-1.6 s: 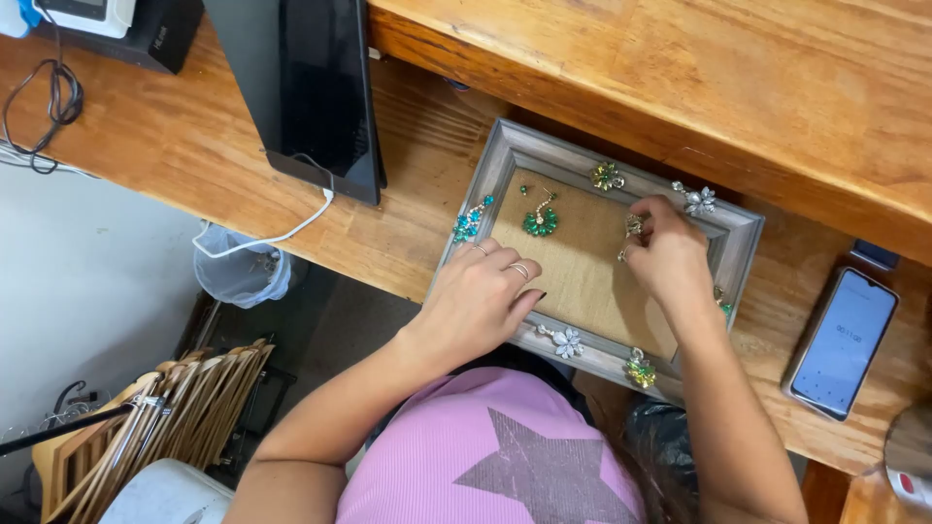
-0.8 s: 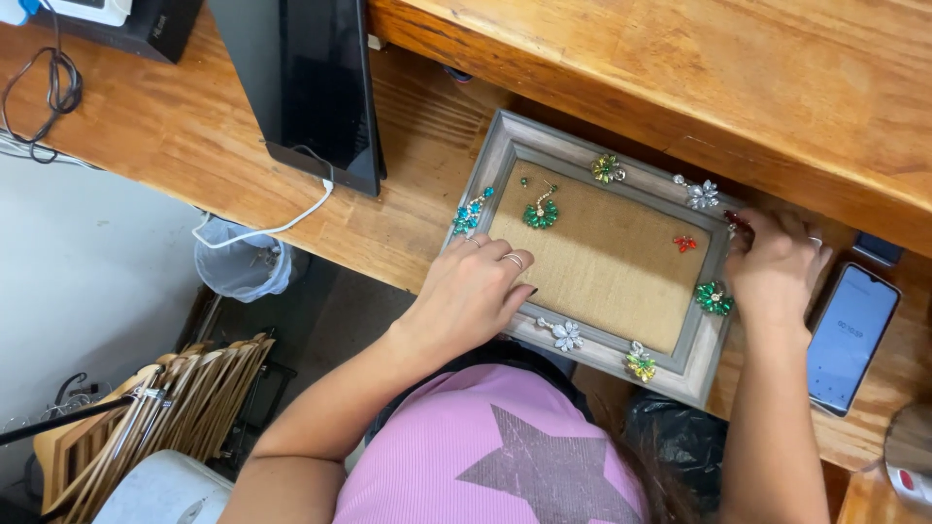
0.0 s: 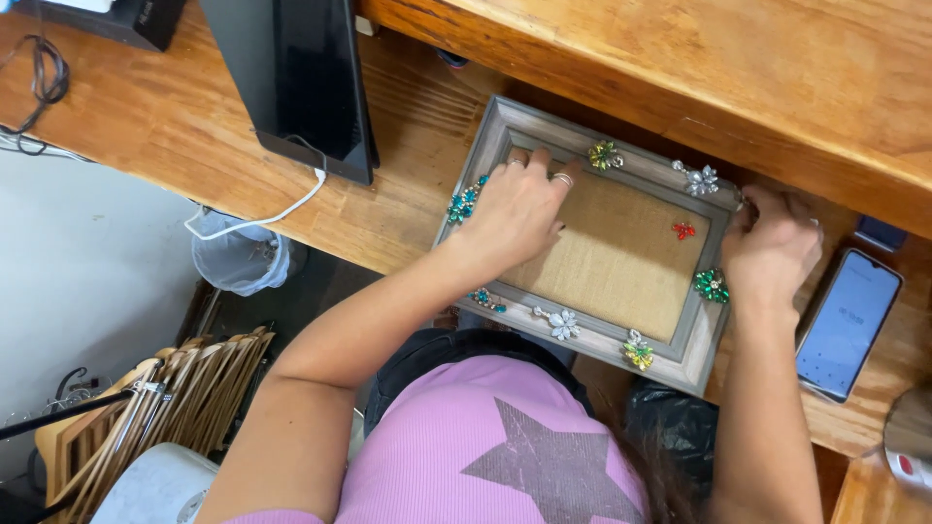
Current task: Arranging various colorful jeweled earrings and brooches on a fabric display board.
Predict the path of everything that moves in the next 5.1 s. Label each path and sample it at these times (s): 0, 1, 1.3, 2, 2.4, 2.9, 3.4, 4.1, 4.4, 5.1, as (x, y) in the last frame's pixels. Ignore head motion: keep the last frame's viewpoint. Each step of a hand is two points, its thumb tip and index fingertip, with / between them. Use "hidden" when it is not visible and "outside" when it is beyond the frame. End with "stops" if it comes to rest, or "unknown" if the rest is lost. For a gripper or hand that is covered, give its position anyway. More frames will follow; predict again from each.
green fan-shaped earring: hidden (543, 190) (547, 189) (552, 142) (545, 143) stops
long curved red earring: (741, 205) (723, 223) stops
small red earring: (683, 230) (683, 230) (683, 230) (683, 230) (678, 287) (672, 357) (680, 364) stops
left hand: (560, 226)/(553, 193) (549, 210)/(535, 177) (546, 199)/(539, 183) (545, 139)/(548, 125) (522, 179)/(527, 166) (511, 183)/(520, 185) (520, 185)/(533, 188) (607, 340)/(593, 349) (609, 358)/(600, 352) (580, 340)/(571, 340)
right hand: (752, 213)/(748, 190) (713, 235)/(725, 209) (684, 266)/(694, 244) (702, 259)/(708, 242) (678, 236)/(681, 228) (680, 360)/(681, 349) (698, 349)/(702, 337) (681, 340)/(682, 336) (723, 313)/(736, 307) (710, 286)/(722, 284)

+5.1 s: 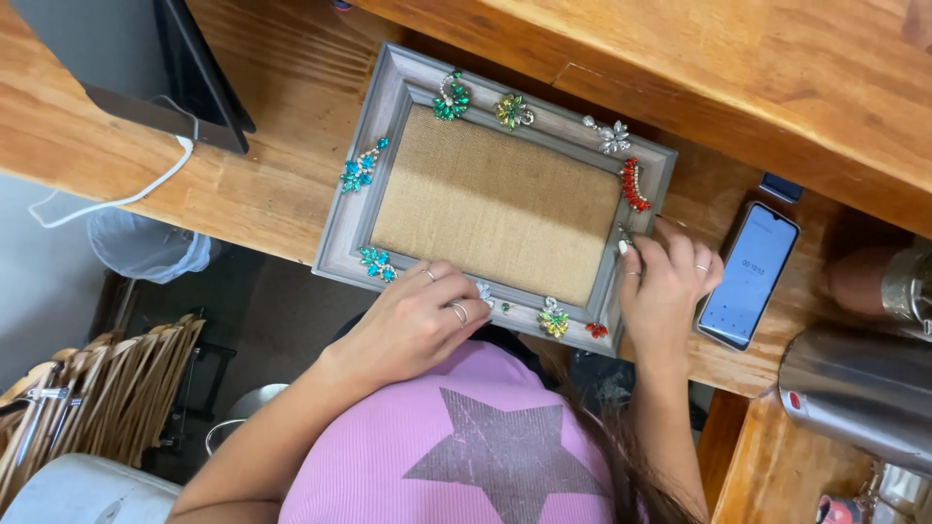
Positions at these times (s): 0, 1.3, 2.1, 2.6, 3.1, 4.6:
green fan-shaped earring: (625, 236) (569, 219) stops
long curved red earring: (633, 185) (633, 185) (633, 185) (633, 185) (633, 185) (514, 175)
teal drop earring: (361, 167) (361, 167) (371, 191) (473, 181) (463, 153) (455, 163)
left hand: (487, 315)/(478, 316) (379, 184)/(348, 148) (352, 205)/(357, 187) (479, 163)/(476, 147) (462, 169)/(458, 153) (476, 306)/(484, 298)
right hand: (625, 248)/(636, 246) (582, 267)/(586, 253) (563, 295)/(567, 281) (576, 287)/(577, 280) (616, 240)/(617, 231) (524, 187)/(524, 190)

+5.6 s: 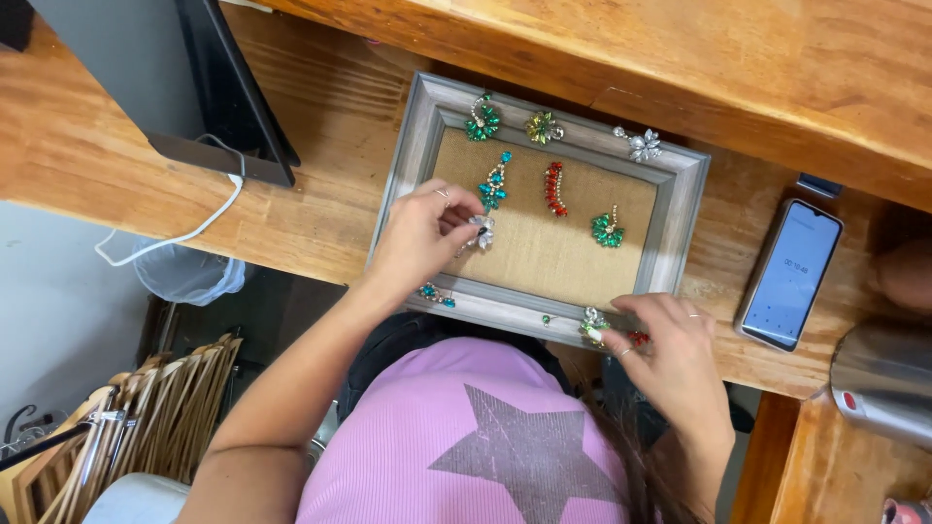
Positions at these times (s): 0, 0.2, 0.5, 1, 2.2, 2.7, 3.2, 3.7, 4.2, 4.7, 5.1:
small red earring: (638, 338) (638, 338) (638, 338) (638, 338) (638, 338) (634, 339) (615, 310) (596, 280) stops
teal drop earring: (435, 295) (435, 295) (435, 295) (435, 292) (503, 259) (503, 254) (483, 254) stops
clear crystal flower earring: (481, 231) (468, 222) (462, 213) stops
clear crystal flower earring: (641, 144) (641, 144) (641, 144) (641, 144) (641, 144) (641, 144) (641, 144) (641, 144) (649, 137) (663, 173) (634, 194)
yellow-green jeweled earring: (594, 326) (595, 331) (602, 328) (557, 259) (533, 249) stops
left hand: (476, 229)/(481, 219) (459, 214)/(464, 197) (454, 207)/(457, 197) (432, 305)/(434, 283) (492, 250)/(490, 258) (516, 287)/(513, 292) (554, 312)/(541, 326) (566, 302)/(560, 306) (581, 286)/(581, 284) (487, 203)/(476, 208) (452, 138)/(456, 70)
right hand: (605, 336)/(614, 311) (582, 358)/(598, 322) (602, 342)/(606, 321) (572, 266)/(564, 255) (643, 324)/(651, 308) (630, 349)/(642, 336) (602, 298)/(611, 294) (610, 269)/(626, 253) (634, 144)/(652, 126) (673, 179)/(671, 164) (616, 200)/(610, 196)

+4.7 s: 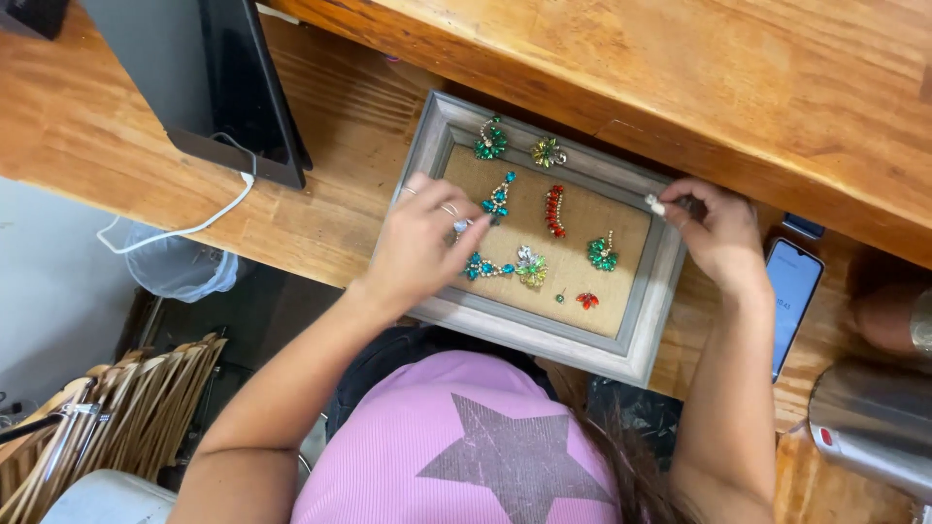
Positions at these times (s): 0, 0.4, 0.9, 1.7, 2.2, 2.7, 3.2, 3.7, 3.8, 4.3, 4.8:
green fan-shaped earring: (489, 141) (489, 141) (503, 138) (481, 177) stops
clear crystal flower earring: (462, 226) (462, 226) (462, 226) (462, 226) (462, 226) (462, 226) (462, 226) (462, 226) (459, 222) (463, 227) (412, 196)
clear crystal flower earring: (657, 205) (629, 222) (625, 221) stops
yellow-green jeweled earring: (548, 153) (548, 153) (548, 153) (525, 154) (620, 235) (612, 300) (616, 292) stops
left hand: (489, 219)/(478, 223) (460, 156)/(468, 94) (500, 157)/(496, 117) (470, 189)/(502, 128) (473, 197)/(503, 142) (456, 253)/(472, 210) (454, 261)/(457, 237) (444, 228)/(449, 209) (460, 229)/(455, 202) (463, 247)/(456, 209) (422, 214)/(405, 180)
right hand: (666, 211)/(664, 197) (611, 227)/(606, 222) (576, 167)/(580, 154) (536, 167)/(546, 152) (640, 234)/(649, 211) (632, 287)/(633, 278) (637, 284)/(639, 273) (622, 309)/(622, 305) (615, 313)/(613, 309) (595, 325)/(596, 321) (593, 298)/(588, 299)

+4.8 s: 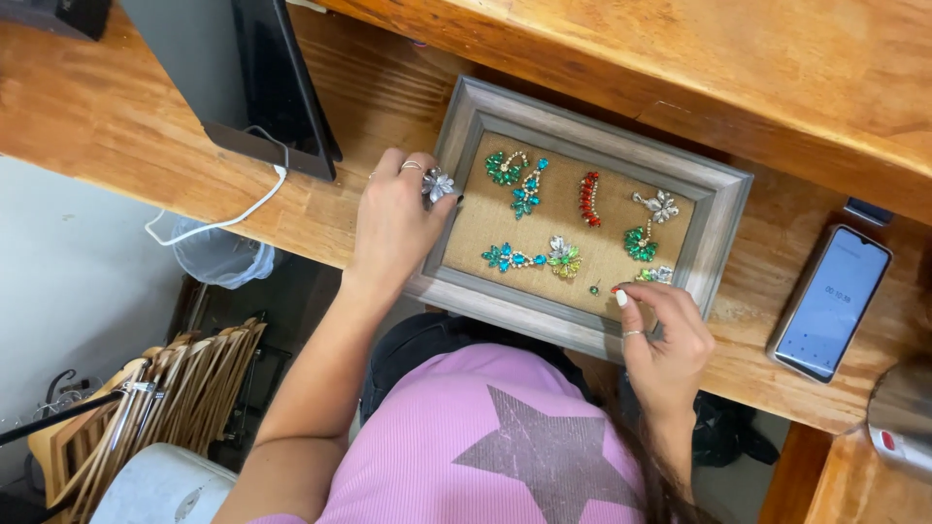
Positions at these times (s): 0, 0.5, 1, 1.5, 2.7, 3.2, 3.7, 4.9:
small red earring: (621, 293) (621, 293) (621, 293) (621, 293) (621, 293) (626, 318) (631, 341) (646, 341)
teal drop earring: (529, 189) (529, 189) (529, 189) (529, 189) (529, 189) (530, 201) (543, 189) (583, 126)
teal drop earring: (510, 258) (510, 258) (519, 257) (502, 281) (497, 288) stops
yellow-green jeweled earring: (562, 258) (566, 256) (568, 296) (573, 320) stops
yellow-green jeweled earring: (654, 277) (654, 277) (654, 277) (654, 277) (688, 287) stops
left hand: (449, 203)/(432, 169) (469, 203)/(447, 156) (517, 272)/(522, 237) (507, 293)/(513, 285) (539, 182)/(541, 148) (531, 178)/(541, 165) (549, 167)/(551, 156) (507, 186)/(509, 152)
right hand: (628, 289)/(622, 290) (583, 266)/(593, 252) (579, 301)/(587, 292) (590, 318)/(586, 304) (702, 284)/(725, 273) (632, 314)/(637, 311) (640, 336)/(643, 324) (665, 245)/(682, 228)

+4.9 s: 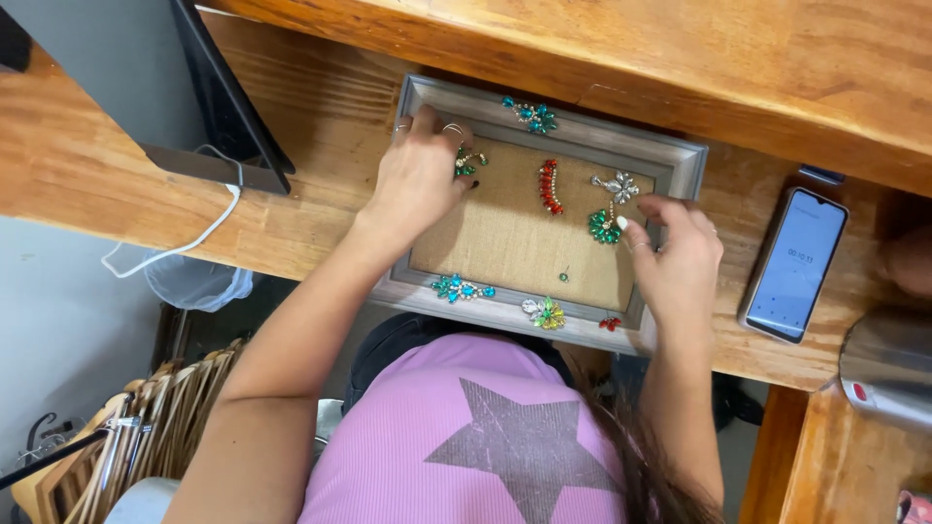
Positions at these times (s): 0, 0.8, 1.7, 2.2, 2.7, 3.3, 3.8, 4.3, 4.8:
green fan-shaped earring: (465, 162) (442, 139) (438, 111) (430, 111) stops
green fan-shaped earring: (604, 226) (604, 226) (605, 225) (663, 217) (670, 227) stops
long curved red earring: (549, 186) (549, 186) (549, 186) (549, 186) (578, 227) (623, 292) (648, 322) (641, 320) (634, 331)
clear crystal flower earring: (619, 186) (624, 163) (654, 158) stops
left hand: (464, 181)/(463, 148) (453, 153)/(461, 136) (441, 102)/(432, 76) (524, 203)/(530, 177) (549, 200)/(555, 202) (614, 324)/(618, 315) (567, 280)/(562, 267) (556, 275)/(556, 268) (508, 307)/(497, 307)
right hand: (627, 225)/(641, 207) (630, 168)/(638, 150) (614, 220)/(632, 200) (679, 210)/(681, 201) (690, 213)/(707, 202) (637, 294)/(643, 270) (663, 310)/(675, 294) (656, 304)/(674, 288) (641, 302)/(644, 289)

